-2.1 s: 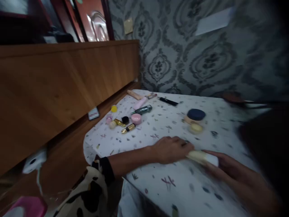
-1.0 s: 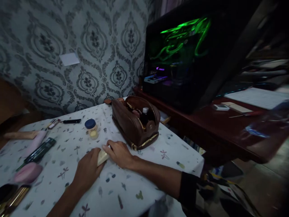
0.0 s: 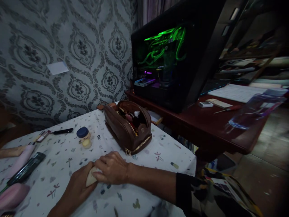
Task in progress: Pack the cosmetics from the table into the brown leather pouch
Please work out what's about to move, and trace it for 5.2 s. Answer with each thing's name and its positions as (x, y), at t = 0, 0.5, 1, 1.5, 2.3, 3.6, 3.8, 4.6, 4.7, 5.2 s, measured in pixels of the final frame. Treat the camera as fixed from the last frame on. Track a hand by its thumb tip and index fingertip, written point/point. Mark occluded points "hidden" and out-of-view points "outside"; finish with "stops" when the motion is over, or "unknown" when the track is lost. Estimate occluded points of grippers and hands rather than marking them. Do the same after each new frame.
cream tube with white cap: (92, 176) (93, 176) (93, 170) (94, 161) (91, 156) (132, 102) (133, 111) (134, 122) (134, 122) (129, 110)
left hand: (97, 175)/(95, 172) (95, 175)/(95, 167) (95, 170)/(94, 168) (94, 166)/(93, 154) (78, 150)/(83, 161) (128, 134)/(133, 125) (127, 134)/(133, 124) (126, 134)/(131, 126) (126, 134)/(131, 125) (124, 135)/(131, 126)
right hand: (91, 174)/(96, 166) (90, 172)/(94, 165) (91, 163)/(94, 163) (92, 161)/(93, 156) (92, 164)/(98, 150) (131, 97)/(127, 98) (130, 108)/(131, 106) (132, 116)/(137, 117) (132, 117)/(137, 118) (131, 105)/(132, 107)

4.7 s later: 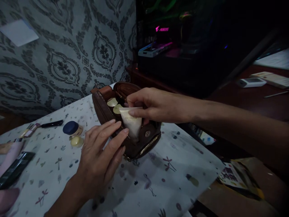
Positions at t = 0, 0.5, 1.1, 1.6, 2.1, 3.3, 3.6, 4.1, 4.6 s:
cream tube with white cap: (132, 124) (125, 103) (117, 110) (117, 110) (118, 109) hidden hidden hidden hidden
right hand: (129, 115)/(137, 117) (128, 92)/(129, 98) (120, 114)/(119, 117) (122, 115)/(123, 121) (118, 115)/(119, 114) (123, 119)/(117, 122) (119, 110)/(115, 115) (119, 114)/(116, 113) (126, 121)/(120, 120)

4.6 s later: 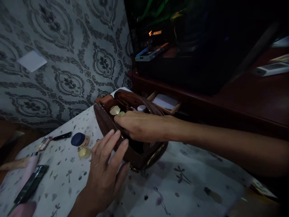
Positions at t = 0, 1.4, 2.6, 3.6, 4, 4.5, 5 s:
dark green bottle: (32, 184) (32, 184) (32, 184) (32, 184) (26, 190) (35, 180) (39, 174)
left hand: (122, 158)/(128, 141) (122, 158)/(128, 142) (123, 159)/(128, 141) (81, 175)/(83, 161) (49, 174)/(41, 166) (34, 187)/(28, 179) (36, 185)/(40, 171)
right hand: (127, 131)/(122, 130) (120, 126)/(115, 125) (126, 137)/(118, 131) (98, 183)/(82, 181) (79, 199)/(78, 197) (80, 197)/(83, 196) (79, 198)/(83, 197)

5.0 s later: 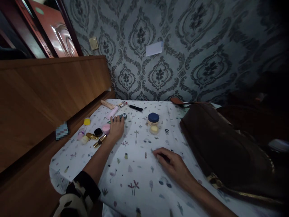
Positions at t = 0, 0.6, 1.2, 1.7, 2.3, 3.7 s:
dark green bottle: (119, 118) (122, 122) (126, 127) (130, 131) (137, 144) (166, 159)
left hand: (121, 123)/(123, 117) (127, 121)/(126, 117) (131, 122)/(129, 123) (138, 131)/(134, 126) (142, 133)/(146, 127) (161, 152)/(159, 148)
right hand: (157, 154)/(153, 155) (157, 154)/(153, 156) (157, 155)/(153, 156) (156, 156)/(153, 156) (155, 155)/(153, 156) (157, 158)/(159, 151)

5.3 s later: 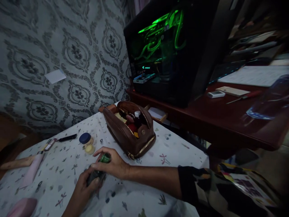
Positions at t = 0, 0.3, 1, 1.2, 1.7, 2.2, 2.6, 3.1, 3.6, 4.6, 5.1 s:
dark green bottle: (98, 169) (100, 167) (100, 149) (107, 136) (109, 131) (130, 111) (131, 109) (136, 105) (133, 106) (125, 111) (125, 111)
left hand: (100, 175)/(100, 178) (91, 155)/(103, 166) (89, 117)/(95, 122) (96, 105)/(104, 111) (101, 105)/(107, 112) (110, 106)/(114, 110) (117, 118)/(113, 110) (114, 127)/(122, 120) (123, 127)/(124, 121) (114, 125)/(118, 119) (113, 123)/(114, 116)
right hand: (89, 169)/(93, 158) (91, 161)/(96, 160) (93, 163)/(85, 157) (102, 145)/(92, 139) (103, 141)/(96, 132) (126, 107)/(123, 103) (133, 101)/(130, 102) (132, 101)/(131, 100) (127, 105)/(127, 107) (120, 113)/(125, 117) (119, 115)/(122, 118)

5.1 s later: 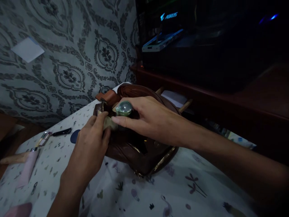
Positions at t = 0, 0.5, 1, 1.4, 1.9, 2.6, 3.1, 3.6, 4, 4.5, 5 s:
cream tube with white cap: (109, 124) (110, 121) (111, 121) hidden hidden hidden (114, 112) (115, 116) stops
dark green bottle: (123, 111) (120, 121) (120, 121) (117, 124) (123, 128) stops
left hand: (108, 125)/(109, 112) (108, 124)/(109, 111) (108, 123)/(113, 111) (106, 123)/(116, 109) (105, 124)/(118, 112) (109, 130)/(125, 119) (111, 132)/(124, 125) (110, 129)/(122, 123) (109, 129)/(121, 122) (111, 129)/(123, 122) (113, 129)/(126, 121)
right hand: (114, 118)/(120, 121) (115, 128)/(118, 124) (116, 126)/(118, 123) (115, 118)/(114, 116) (118, 110)/(108, 115) (121, 115)/(119, 121) (122, 105)/(123, 112) (123, 111)/(119, 115) (122, 110)/(118, 112) (121, 111)/(118, 113) (126, 111)/(122, 114)

